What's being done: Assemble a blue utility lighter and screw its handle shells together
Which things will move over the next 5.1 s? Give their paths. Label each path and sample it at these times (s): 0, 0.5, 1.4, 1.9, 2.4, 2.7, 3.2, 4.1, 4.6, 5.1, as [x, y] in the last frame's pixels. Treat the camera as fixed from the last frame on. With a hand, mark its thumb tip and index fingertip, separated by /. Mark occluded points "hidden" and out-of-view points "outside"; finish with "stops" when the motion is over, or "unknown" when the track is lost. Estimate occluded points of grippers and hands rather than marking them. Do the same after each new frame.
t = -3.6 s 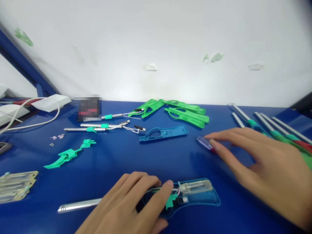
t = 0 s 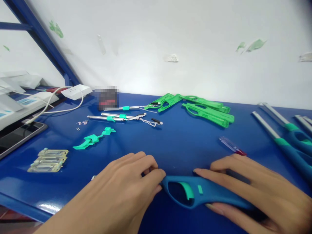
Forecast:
blue handle shell cover: [204, 192] [203, 190] [203, 189] [200, 181] [200, 179] [200, 182] [203, 191] [204, 182] [211, 186] [199, 174]
blue lighter body with metal nozzle: [184, 194] [184, 192] [184, 193] [183, 186] [183, 182] [184, 186] [185, 194] [192, 187] [198, 189] [179, 177]
left hand: [146, 183]/[161, 183] [149, 182]/[156, 193] [164, 190]/[170, 196] [166, 182]/[175, 166] [149, 180]/[172, 168] [159, 183]/[175, 176] [154, 182]/[177, 176] [170, 184]/[190, 178] [177, 188]/[193, 174] [171, 180]/[172, 159]
right hand: [216, 194]/[200, 170] [221, 198]/[203, 173] [215, 199]/[200, 169] [214, 201]/[197, 171] [218, 189]/[196, 168] [228, 200]/[208, 184] [213, 215]/[204, 186] [225, 207]/[214, 179] [227, 200]/[214, 174] [221, 186]/[212, 167]

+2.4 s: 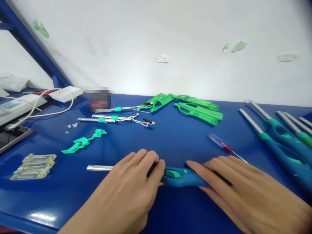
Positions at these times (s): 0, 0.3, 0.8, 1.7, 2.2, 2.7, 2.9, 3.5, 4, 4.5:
blue handle shell cover: [189, 175] [190, 179] [191, 187] [191, 178] [197, 181] [187, 170] [185, 172] [203, 193] [213, 184] [193, 182]
blue lighter body with metal nozzle: [173, 179] [174, 184] [173, 191] [179, 183] [184, 185] [169, 175] [168, 179] [186, 194] [189, 186] [172, 173]
left hand: [141, 180]/[164, 167] [150, 182]/[166, 174] [144, 182]/[167, 174] [158, 183]/[177, 175] [165, 186]/[180, 171] [159, 178]/[161, 157] [156, 179]/[158, 167] [156, 180]/[174, 183] [164, 178]/[170, 170] [147, 169]/[171, 161]
right hand: [207, 184]/[187, 166] [218, 194]/[199, 180] [202, 209]/[193, 182] [214, 202]/[202, 175] [214, 194]/[203, 170] [211, 181]/[202, 164] [210, 181]/[201, 163] [218, 191]/[199, 181] [214, 182]/[194, 164] [210, 189]/[200, 172]

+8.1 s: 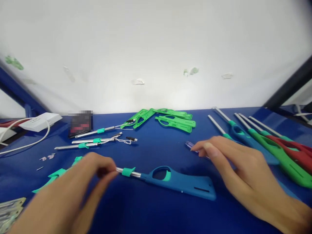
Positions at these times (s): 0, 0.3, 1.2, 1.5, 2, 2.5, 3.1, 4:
blue handle shell cover: [178, 184] [207, 190] [165, 173] [226, 206] [178, 169] [199, 186] [187, 179] [179, 174]
blue lighter body with metal nozzle: [161, 177] [202, 184] [160, 173] [165, 169] [171, 168] [165, 171] [151, 175] [142, 175]
screwdriver with purple and red handle: [195, 149] [201, 151] [196, 146] [197, 145] [196, 146] [196, 147] [192, 149] [218, 141]
left hand: [110, 172]/[110, 171] [182, 176]/[187, 186] [221, 197]/[215, 193] [217, 189]/[216, 200] [233, 208]/[229, 200] [226, 207]/[222, 199] [199, 189]/[206, 184] [194, 184]/[202, 177]
right hand: [205, 147]/[193, 153] [205, 142]/[200, 145] [201, 145]/[201, 147] [204, 144]/[202, 147] [204, 146]/[201, 147] [202, 145]/[201, 146] [198, 150]/[201, 149] [213, 146]/[209, 141]

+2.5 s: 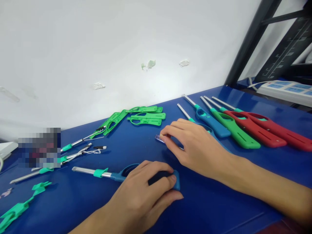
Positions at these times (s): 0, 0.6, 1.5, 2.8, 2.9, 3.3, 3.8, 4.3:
blue handle shell cover: [158, 179] [150, 175] [143, 172] [143, 174] [143, 173] [143, 177] stops
blue lighter body with metal nozzle: [124, 175] [112, 182] [106, 185] [108, 179] [108, 178] [112, 177] stops
screwdriver with purple and red handle: [162, 140] [163, 142] [158, 135] [157, 150] [156, 150] [145, 145] [140, 157] [141, 158]
left hand: [180, 191]/[178, 185] [160, 181]/[167, 175] [156, 177]/[161, 169] [163, 163]/[162, 171] [162, 161]/[162, 174] [159, 163]/[168, 167] [160, 163]/[167, 166] [159, 163]/[170, 166]
right hand: [163, 138]/[163, 139] [166, 142]/[169, 140] [150, 142]/[152, 136] [143, 164]/[156, 154] [146, 166]/[152, 150] [136, 156]/[136, 150] [142, 148]/[131, 144] [150, 140]/[136, 143]

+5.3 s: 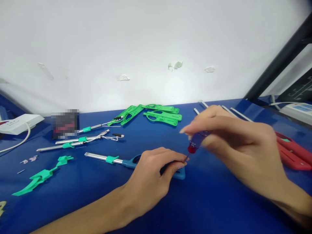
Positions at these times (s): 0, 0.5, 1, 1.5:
right hand: [192, 138]/[187, 135] [197, 134]/[182, 130] [189, 144]/[195, 142] [192, 141]/[185, 136]

